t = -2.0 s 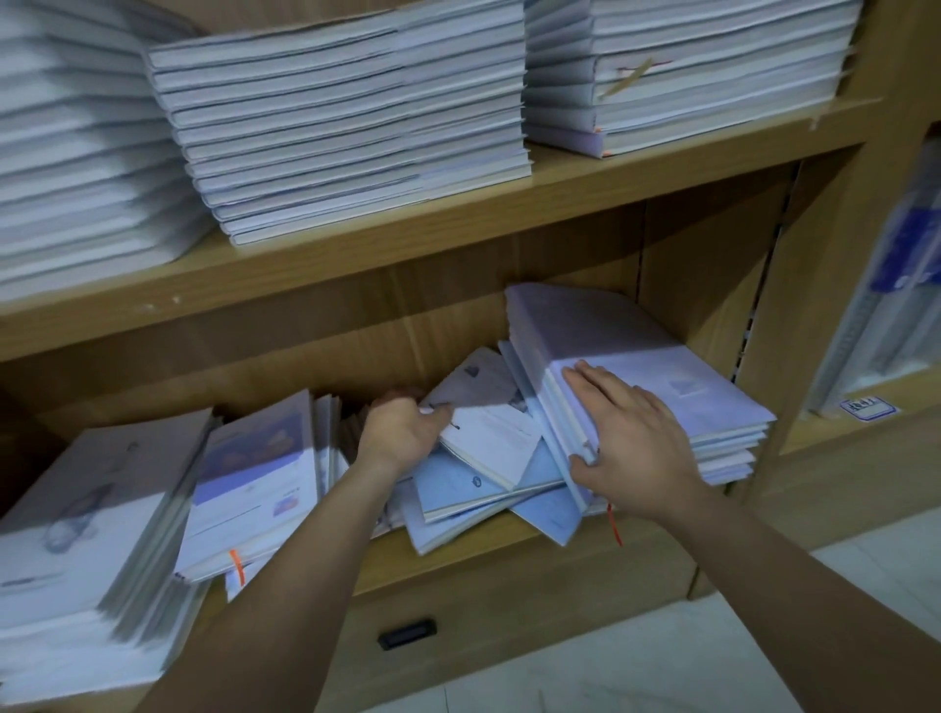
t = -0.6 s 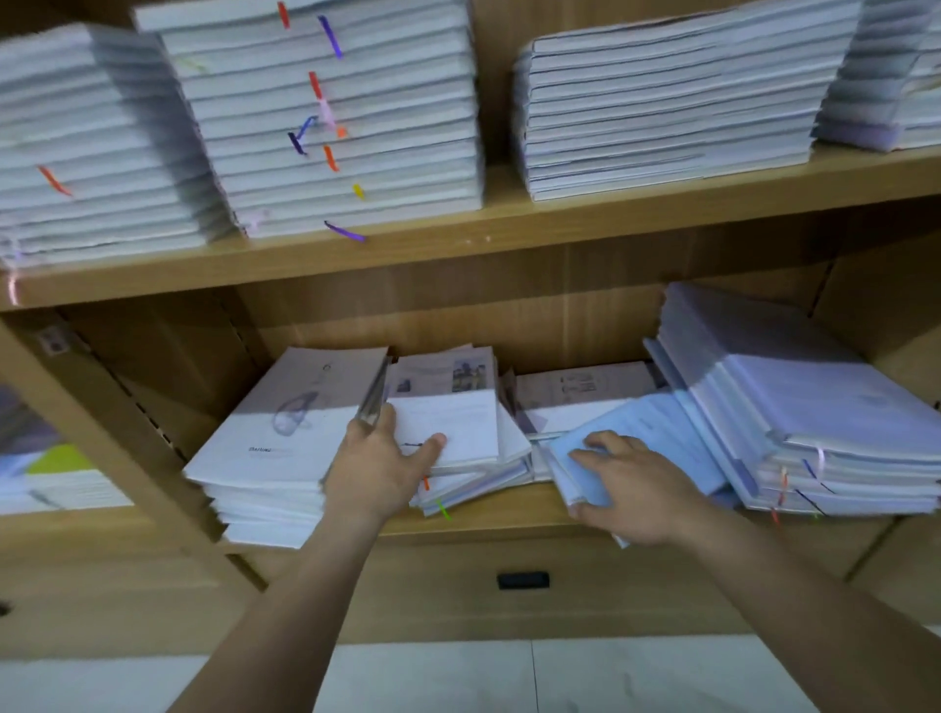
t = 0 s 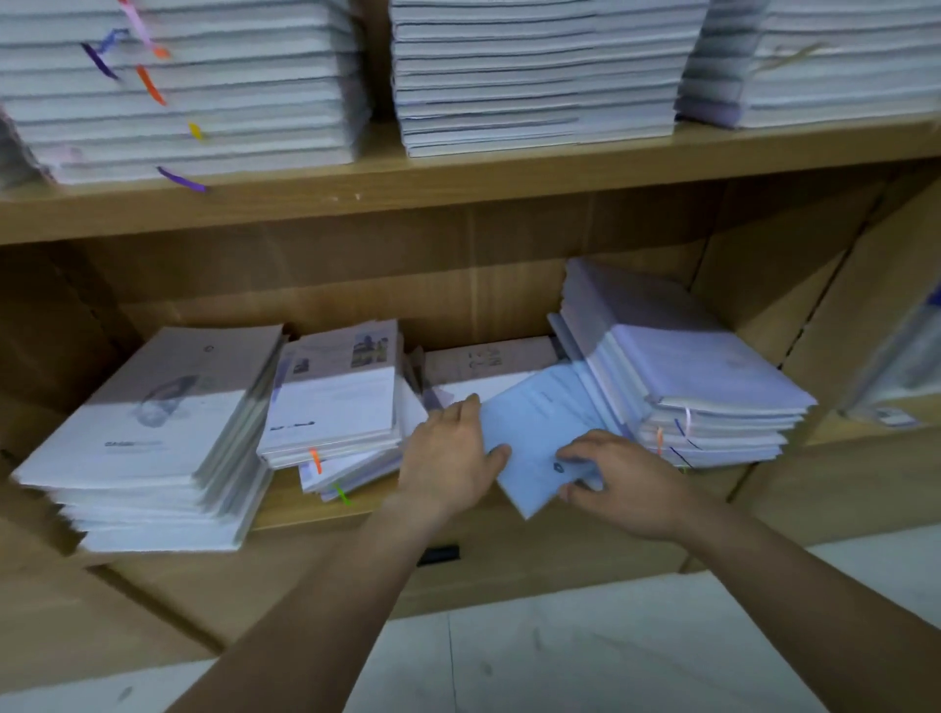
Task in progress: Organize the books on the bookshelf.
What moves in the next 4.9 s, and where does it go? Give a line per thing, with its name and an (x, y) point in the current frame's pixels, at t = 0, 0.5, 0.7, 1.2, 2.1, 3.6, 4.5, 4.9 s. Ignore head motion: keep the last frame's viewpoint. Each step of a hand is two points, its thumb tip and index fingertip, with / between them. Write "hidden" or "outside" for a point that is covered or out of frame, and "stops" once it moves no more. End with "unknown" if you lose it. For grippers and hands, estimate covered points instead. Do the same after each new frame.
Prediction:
plain light blue notebook: (543, 432) (561, 460) (525, 449) (316, 389) (310, 380) (290, 373) stops
white notebook with Chinese calligraphy: (490, 369) (490, 369) (490, 369) (490, 369) (497, 394) (522, 448) (517, 487) (413, 422)
left hand: (508, 440)/(475, 393) (527, 457)/(504, 452) (475, 430)/(463, 426) (259, 399)/(248, 408) (376, 415)/(344, 385) (384, 437)/(366, 385) (440, 446)/(437, 436) (322, 416)/(320, 415)
right hand: (556, 485)/(556, 454) (569, 499)/(563, 448) (564, 448)/(563, 411) (500, 411)/(506, 371) (498, 452)/(500, 416) (484, 431)/(499, 391) (467, 424)/(490, 423) (484, 412)/(507, 373)

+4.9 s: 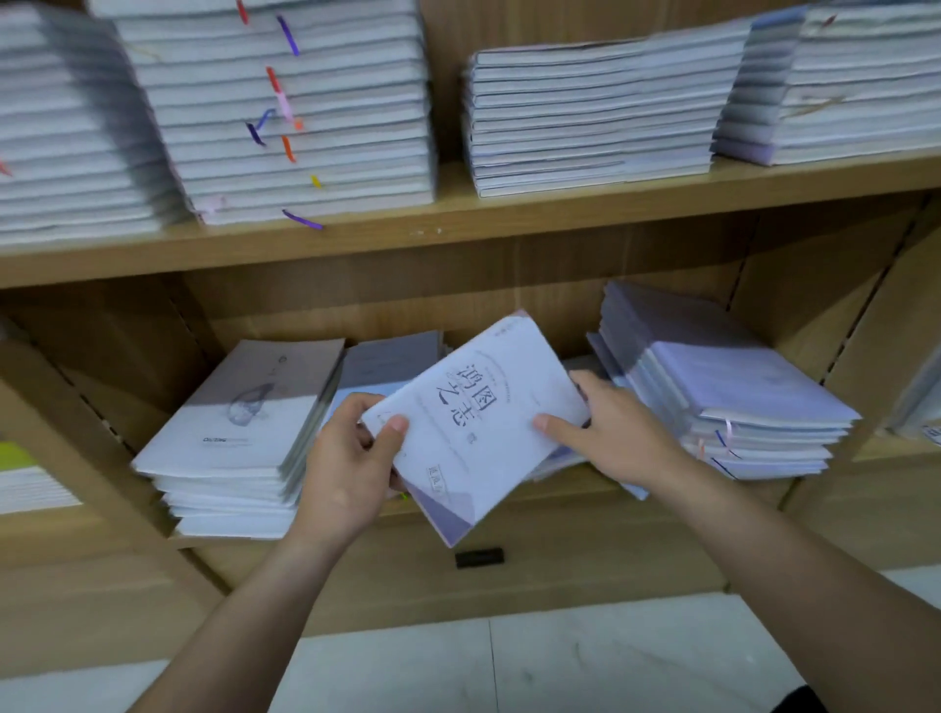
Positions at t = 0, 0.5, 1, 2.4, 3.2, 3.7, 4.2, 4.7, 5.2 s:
white notebook with Chinese calligraphy: (475, 423) (422, 397) (383, 383) (436, 367) (436, 367) (436, 367) (436, 367) hidden hidden
blue notebook with pink illustration: hidden hidden (573, 407) (599, 415) (614, 431) (587, 436) (373, 384) (387, 376) (386, 381)
left hand: (399, 416)/(396, 415) (372, 424)/(370, 422) (340, 399)/(325, 377) (582, 407)/(547, 403) (588, 453)/(566, 460) (558, 441)/(539, 430) (348, 394)/(331, 402) (378, 404)/(350, 393) (523, 475)/(508, 457)
right hand: (537, 417)/(556, 383) (493, 379)/(524, 333) (431, 391)/(435, 373) (666, 451)/(684, 354) (667, 453)/(681, 353) (667, 451)/(680, 352) (547, 442)/(552, 382) (521, 447)/(523, 408) (638, 407)/(659, 355)

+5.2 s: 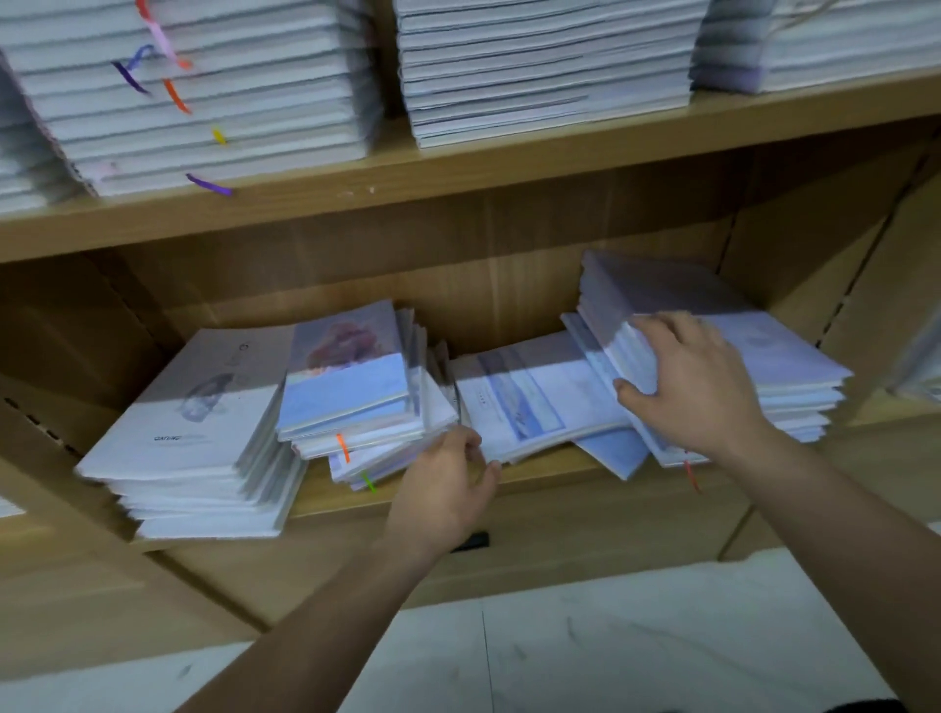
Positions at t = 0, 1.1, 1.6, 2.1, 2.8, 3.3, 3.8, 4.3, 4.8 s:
large notebook with blue landscape band: (537, 393) (556, 397) (555, 401) (567, 429) (585, 458) (622, 481) (655, 502) (625, 511) (528, 544)
left hand: (496, 459)/(481, 441) (527, 467)/(515, 432) (510, 442)/(502, 456) (554, 495)/(538, 511) (509, 485)/(500, 496) (538, 503)/(519, 510) (577, 506)/(568, 523) (561, 452)/(550, 466) (472, 477)/(470, 481)
right hand: (618, 381)/(639, 323) (639, 431)/(654, 337) (641, 431)/(655, 338) (638, 433)/(655, 337) (638, 430)/(654, 339) (640, 429)/(655, 341) (653, 432)/(655, 342) (647, 438)/(652, 341) (634, 432)/(647, 347)

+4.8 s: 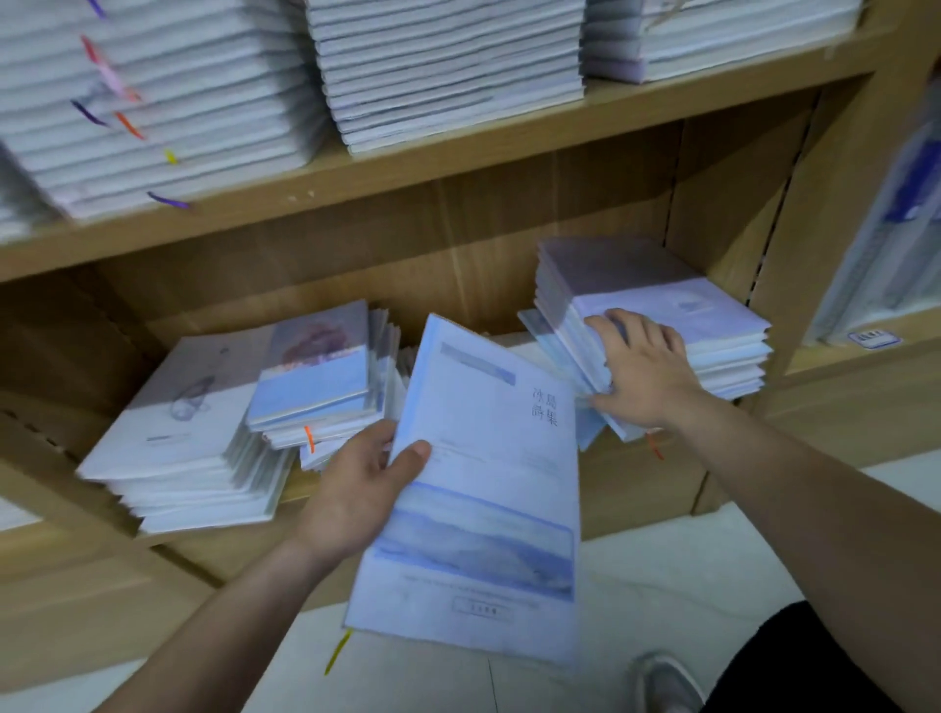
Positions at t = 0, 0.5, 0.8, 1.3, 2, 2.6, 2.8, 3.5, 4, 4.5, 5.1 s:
large notebook with blue landscape band: (479, 492) (479, 389) (473, 373) (547, 324) (615, 315) (643, 293) stops
large white glossy notebook: (523, 350) (523, 350) (523, 350) (523, 350) (523, 350) (514, 366) (512, 367) (509, 367) (511, 368) (515, 379) (523, 394)
left hand: (431, 442)/(431, 447) (417, 348)/(431, 358) (439, 323)/(454, 330) (508, 288)/(520, 306) (641, 329)/(586, 291) (492, 406)/(467, 389) (481, 389)/(441, 379) (485, 390)/(450, 376) (489, 383)/(441, 376) (491, 397)/(449, 380) (505, 376)/(464, 365)
right hand: (586, 397)/(592, 318) (561, 356)/(559, 337) (550, 358)/(544, 352) (656, 292)/(665, 250) (682, 346)/(695, 313) (577, 367)/(569, 324) (576, 375)/(569, 333) (578, 384)/(570, 337) (580, 384)/(570, 338) (578, 385)/(571, 337) (583, 399)/(572, 338)

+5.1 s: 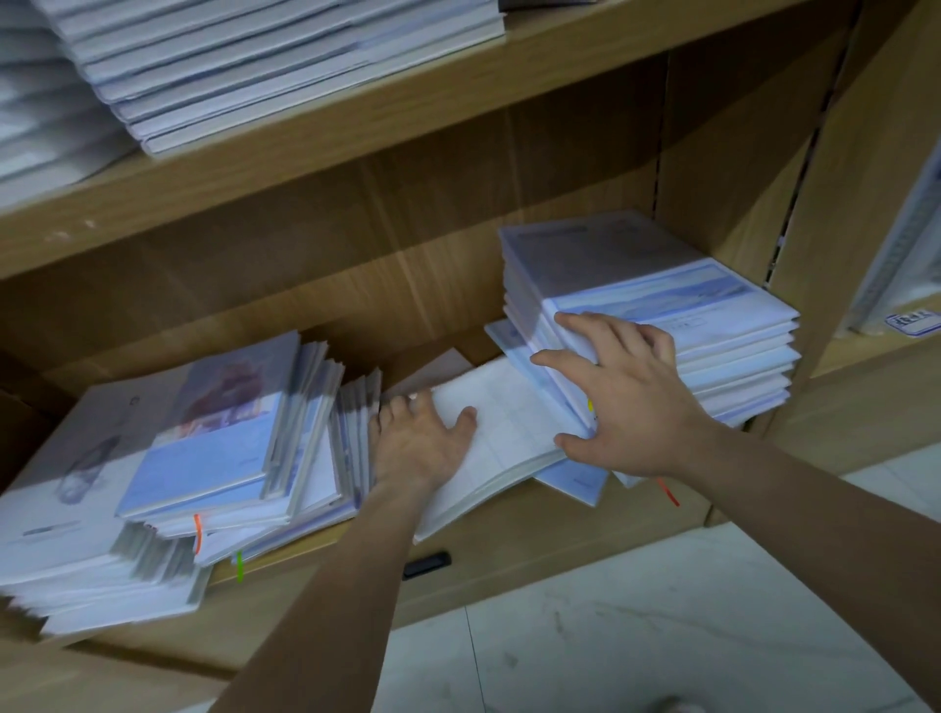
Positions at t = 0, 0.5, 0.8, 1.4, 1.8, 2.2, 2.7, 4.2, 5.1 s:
large white glossy notebook: (485, 438) (504, 510) (526, 546) (331, 543) (280, 514) (239, 496) (24, 448) (54, 474) (54, 474)
white notebook with Chinese calligraphy: (434, 375) (434, 375) (434, 375) (434, 375) (434, 375) (434, 375) (434, 375) (434, 375) (441, 433)
left hand: (470, 405)/(424, 391) (487, 472)/(409, 469) (481, 516)/(450, 532) (237, 575)/(200, 594) (204, 564)/(168, 570) (108, 547)/(96, 552) outside (394, 588)/(386, 542) (462, 501)/(443, 448)
right hand: (560, 440)/(542, 360) (567, 444)/(544, 361) (556, 435)/(541, 356) (408, 559)/(431, 491) (328, 548)/(328, 474) (279, 508)/(286, 464) (35, 445)/(41, 443) (501, 514)/(500, 449) (510, 523)/(496, 444)

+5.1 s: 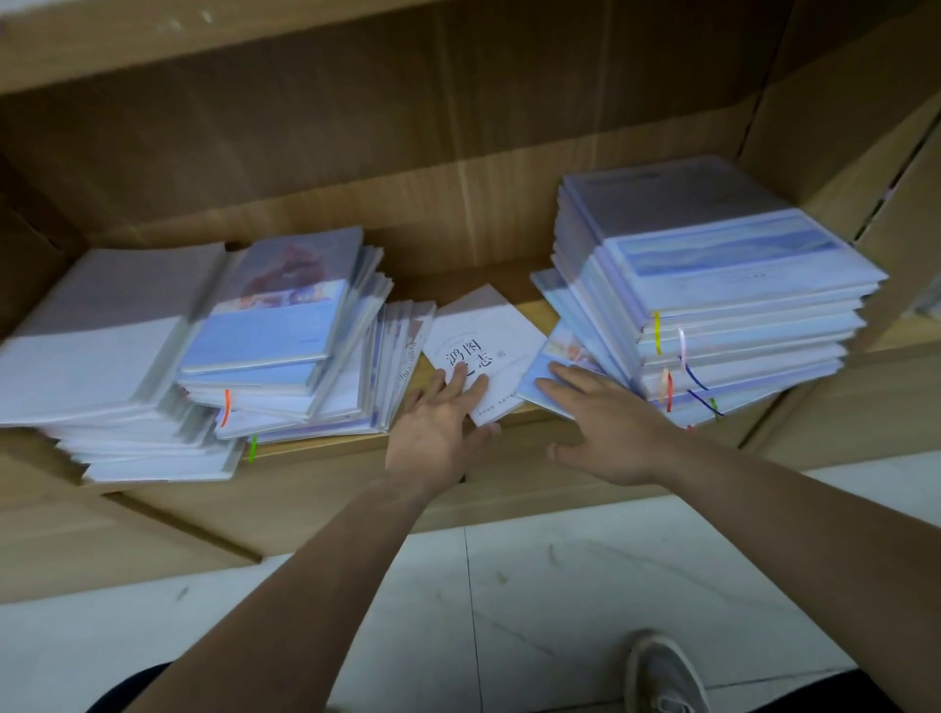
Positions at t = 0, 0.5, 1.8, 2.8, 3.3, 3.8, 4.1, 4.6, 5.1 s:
white notebook with Chinese calligraphy: (484, 350) (471, 368) (470, 402) (436, 440) (349, 306) (282, 301) stops
blue notebook with pink illustration: (563, 368) (563, 368) (563, 368) (563, 368) (563, 368) (563, 368) (563, 368) (563, 368) (623, 399)
left hand: (494, 418)/(481, 367) (439, 446)/(448, 412) (431, 449)/(436, 468) (350, 479)/(360, 495) (172, 390)/(180, 374) (176, 387)/(178, 355) (263, 402)/(277, 387) (543, 421)/(516, 394) (590, 400)/(558, 432)
right hand: (542, 443)/(537, 369) (540, 435)/(534, 375) (516, 471)/(500, 380) (500, 437)/(518, 415) (382, 314)/(398, 293) (280, 326)/(330, 289) (425, 366)/(439, 335) (689, 382)/(718, 293) (667, 384)/(697, 290)

